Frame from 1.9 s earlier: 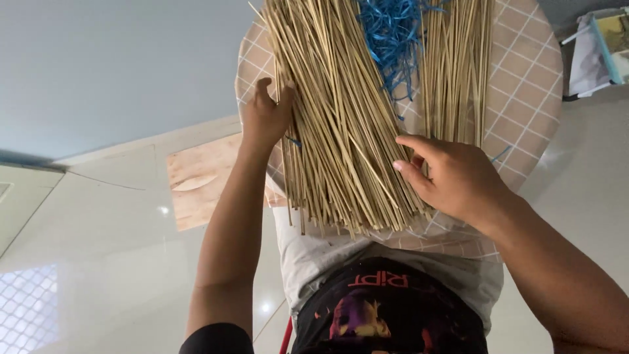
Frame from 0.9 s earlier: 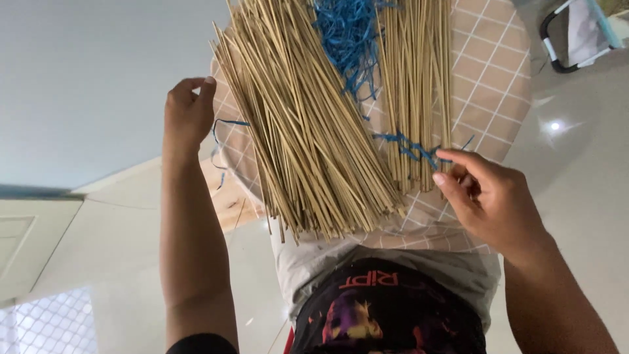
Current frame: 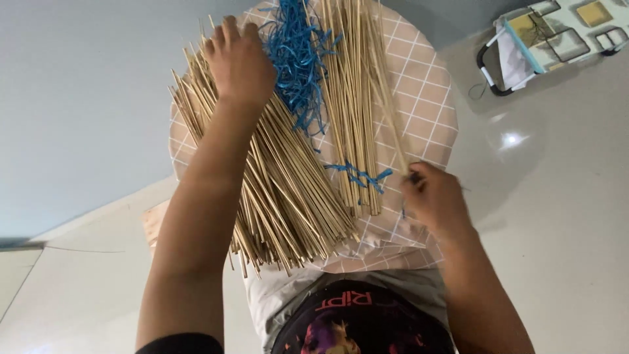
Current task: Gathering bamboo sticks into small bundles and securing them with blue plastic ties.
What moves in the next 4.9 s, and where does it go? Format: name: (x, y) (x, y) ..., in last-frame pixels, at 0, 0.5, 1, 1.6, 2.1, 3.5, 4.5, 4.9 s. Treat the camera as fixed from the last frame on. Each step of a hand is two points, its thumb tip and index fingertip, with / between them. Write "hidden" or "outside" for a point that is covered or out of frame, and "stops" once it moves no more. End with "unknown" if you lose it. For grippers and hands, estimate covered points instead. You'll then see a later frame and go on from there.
small bundle of bamboo sticks: (388, 108) (406, 118) (391, 159) (414, 182) (424, 221) (282, 140) (251, 149) hidden
blue plastic tie: (409, 187) (384, 205) (345, 230) (358, 248) (341, 271) (175, 221) (193, 145) (193, 148)
left hand: (251, 53)/(251, 37) (373, 247)/(365, 212) (343, 240)/(345, 234) (354, 260)/(356, 257) (322, 258)/(325, 263) (183, 220)/(186, 211) (205, 146)/(196, 143) (202, 145)/(195, 143)
right hand: (404, 187)/(407, 174) (397, 201)/(391, 180) (368, 209)/(395, 152) (401, 194)/(386, 186) (409, 234)/(393, 255) (276, 155)/(290, 119) (257, 175)/(253, 149) (263, 140)/(253, 120)

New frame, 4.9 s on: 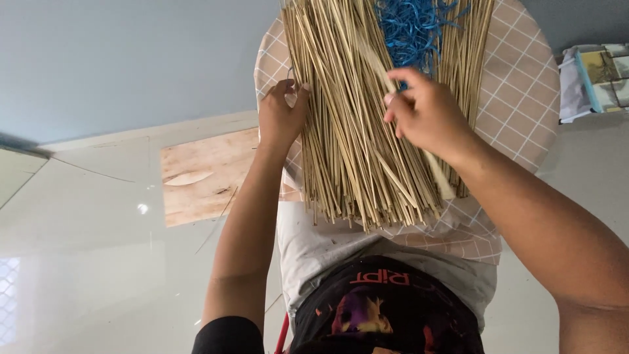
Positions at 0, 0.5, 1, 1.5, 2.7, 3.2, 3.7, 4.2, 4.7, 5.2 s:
small bundle of bamboo sticks: hidden hidden (485, 93) (495, 107) (522, 171) (545, 180) (558, 187) (582, 186) (585, 183) (571, 190)
blue plastic tie: (293, 88) (280, 67) hidden hidden hidden hidden hidden hidden hidden hidden
blue plastic tie: hidden hidden (455, 165) (478, 183) (481, 243) (475, 233) (492, 243) (489, 242) (475, 238) (465, 223)
left hand: (306, 88)/(293, 84) (292, 71)/(291, 69) outside (486, 56)/(502, 30) (470, 236)/(470, 238) (466, 231)/(465, 228) (451, 222)/(471, 204) (475, 235)/(477, 231) (455, 222)/(463, 217) (464, 230)/(463, 226)
right hand: (393, 96)/(387, 73) (421, 132)/(415, 110) (463, 156)/(481, 139) (493, 170)/(502, 145) (498, 204)/(511, 162) (518, 206)/(532, 166) (544, 213)/(550, 173) (547, 206)/(535, 185) (558, 200)/(555, 188) (546, 194)/(550, 179)

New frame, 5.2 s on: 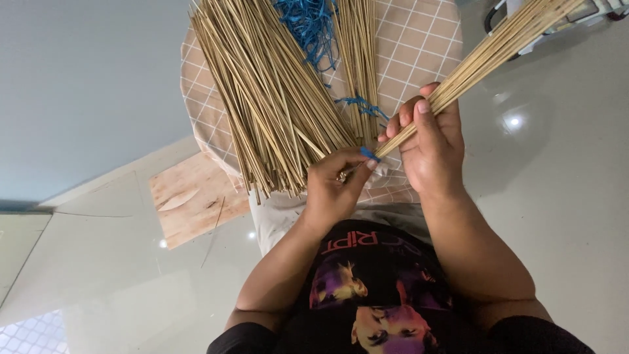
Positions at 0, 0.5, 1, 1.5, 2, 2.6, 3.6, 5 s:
small bundle of bamboo sticks: (447, 93) (464, 93) (338, 60) (284, 77) (281, 86) (264, 81) hidden hidden
blue plastic tie: (370, 155) (379, 177) (155, 206) (167, 195) (192, 133) (222, 102) (216, 94) hidden
left hand: (374, 162)/(371, 159) (339, 145)/(345, 147) (166, 209)/(165, 201) (175, 198)/(174, 193) (194, 137)/(194, 136) (223, 111)/(220, 107) (218, 103)/(216, 102) unknown
right hand: (424, 104)/(425, 89) (471, 93)/(445, 120) (325, 52)/(329, 79) (277, 92)/(281, 85) (269, 114)/(283, 67) (280, 102)/(280, 77) (379, 111)/(378, 97) (371, 120)/(378, 99)

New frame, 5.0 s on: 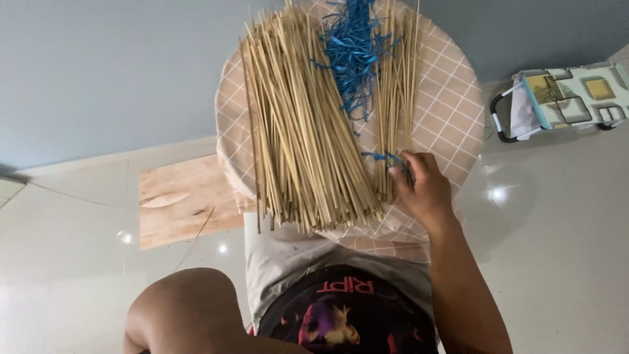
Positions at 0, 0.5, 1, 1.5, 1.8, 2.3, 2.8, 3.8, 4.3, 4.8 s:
small bundle of bamboo sticks: (405, 103) (405, 103) (431, 109) (466, 119) (484, 129) (436, 133) (473, 150) (469, 179) (436, 126) (351, 115)
blue plastic tie: (399, 162) (399, 162) (442, 168) (403, 188) (390, 195) (391, 227) (374, 219) (366, 220) (192, 186) (220, 182)
right hand: (392, 173)/(401, 155) (404, 153)/(414, 145) (443, 146)/(439, 148) (427, 165)/(437, 154) (418, 168)/(423, 152) (398, 190)/(398, 173) (400, 206)/(401, 194) (413, 211)/(402, 212) (411, 138)/(410, 161) (341, 119)/(355, 132)

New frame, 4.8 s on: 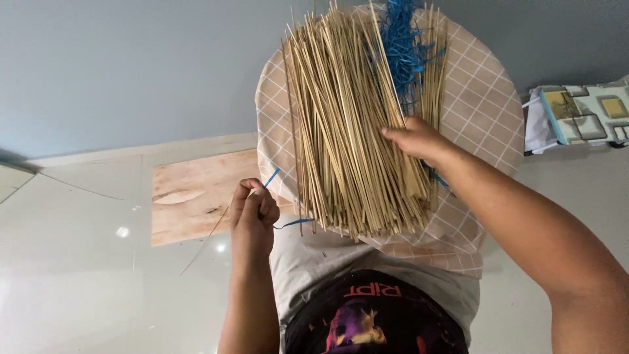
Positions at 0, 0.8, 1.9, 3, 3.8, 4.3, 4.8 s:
small bundle of bamboo sticks: (435, 98) (435, 98) (447, 134) outside (562, 110) (524, 144) (485, 177)
blue plastic tie: (267, 184) (279, 178) (310, 187) (404, 24) hidden hidden hidden
blue plastic tie: hidden (432, 177) hidden hidden (461, 176) (419, 203) (415, 228)
left hand: (262, 193)/(259, 187) (275, 188)/(282, 182) (306, 196)/(313, 194) (409, 49)/(419, 45) (467, 145)/(470, 140) (421, 214)/(421, 201) (415, 227)/(412, 226)
right hand: (386, 127)/(397, 140) (435, 134)/(439, 129) (436, 179)/(439, 154) outside (491, 151)/(492, 123) (444, 172)/(446, 153) (430, 198)/(428, 180)

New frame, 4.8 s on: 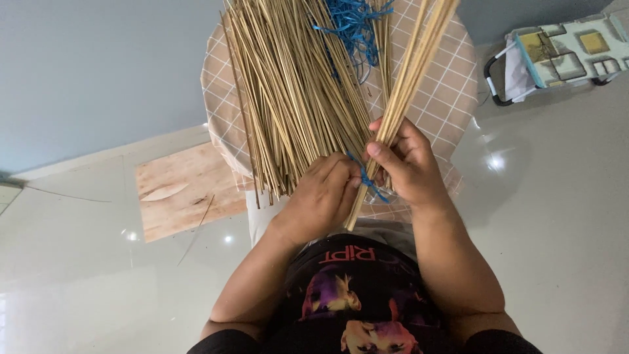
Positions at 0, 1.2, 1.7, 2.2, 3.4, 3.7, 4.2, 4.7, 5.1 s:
small bundle of bamboo sticks: (398, 108) (344, 73) hidden hidden hidden hidden hidden hidden hidden
small bundle of bamboo sticks: (383, 64) (383, 64) (383, 64) (410, 85) (374, 73) (384, 101) (433, 100) (402, 127) (401, 145)
blue plastic tie: (365, 178) (248, 192) (273, 190) (341, 39) hidden hidden hidden hidden hidden
blue plastic tie: (386, 151) (386, 151) (386, 151) (409, 157) (376, 164) (365, 188) (366, 173) (372, 184) (368, 198)
left hand: (360, 176)/(359, 176) (207, 187)/(207, 183) (235, 161)/(238, 157) outside (375, 142)/(376, 142) (368, 168)/(359, 128) (366, 185)/(366, 170) (361, 186)/(367, 184) (354, 192)/(357, 192)
right hand: (373, 145)/(373, 129) (337, 86)/(350, 96) (362, 110)/(364, 111) (409, 127)/(413, 99) (377, 123)/(389, 87) (362, 148)/(376, 114) (383, 149)/(383, 121) (374, 149)/(373, 138) (379, 159)/(371, 144)

